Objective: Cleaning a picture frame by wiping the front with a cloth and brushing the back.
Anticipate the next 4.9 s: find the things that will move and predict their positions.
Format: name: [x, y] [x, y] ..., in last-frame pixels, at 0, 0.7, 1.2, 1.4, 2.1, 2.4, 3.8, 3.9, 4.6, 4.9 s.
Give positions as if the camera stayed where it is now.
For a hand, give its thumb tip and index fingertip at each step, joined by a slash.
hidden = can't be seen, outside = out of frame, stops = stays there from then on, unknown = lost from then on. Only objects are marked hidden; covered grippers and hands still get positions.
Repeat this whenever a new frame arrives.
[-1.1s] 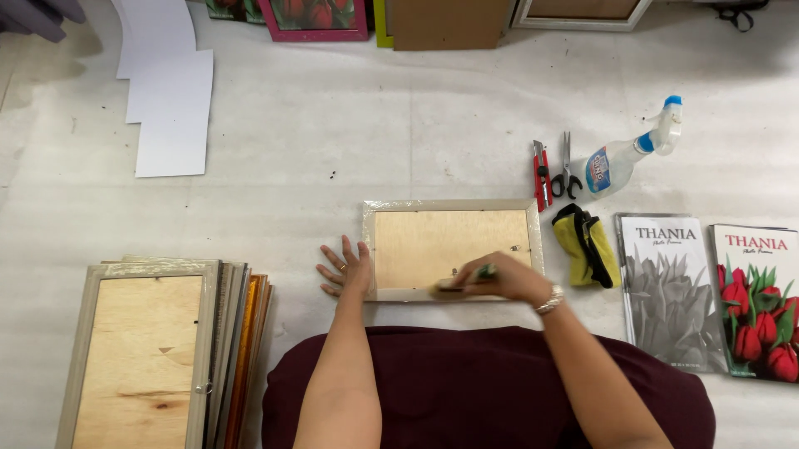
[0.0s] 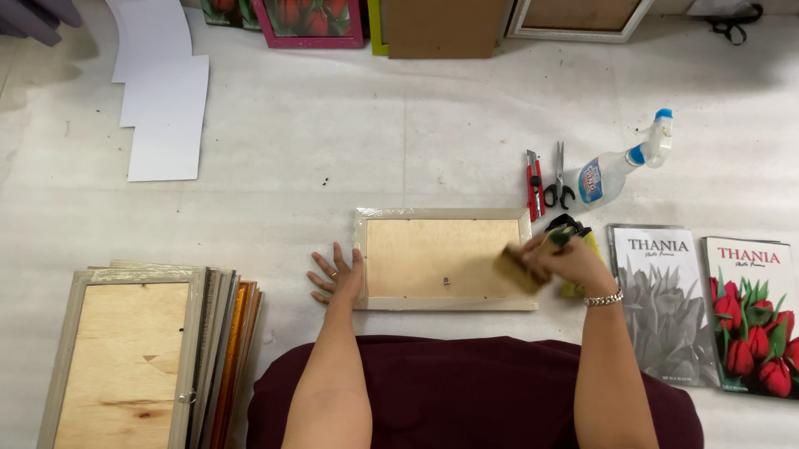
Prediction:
wide paintbrush with green-tipped handle: [534, 258] [531, 227] [456, 274] [489, 230] [464, 217] [420, 268] [395, 250] [401, 219] [483, 220] [505, 219]
right hand: [535, 262]/[537, 268] [522, 224]/[526, 228] [452, 275]/[453, 262] [492, 226]/[493, 222] [465, 214]/[466, 205] [421, 265]/[420, 254] [390, 242]/[391, 237] [402, 209]/[404, 204] [485, 216]/[490, 213] [501, 214]/[509, 213]

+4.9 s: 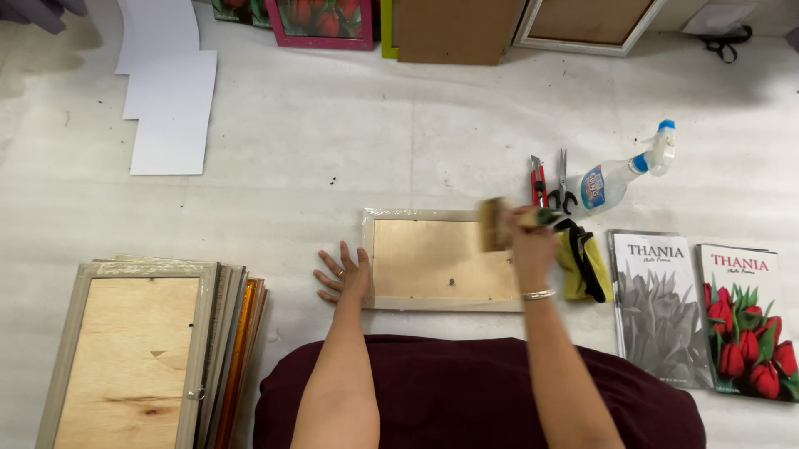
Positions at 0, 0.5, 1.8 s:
wide paintbrush with green-tipped handle: [513, 221] [489, 244] [406, 282]
right hand: [510, 215]/[518, 215] [489, 238]/[494, 236] [396, 280]/[404, 274]

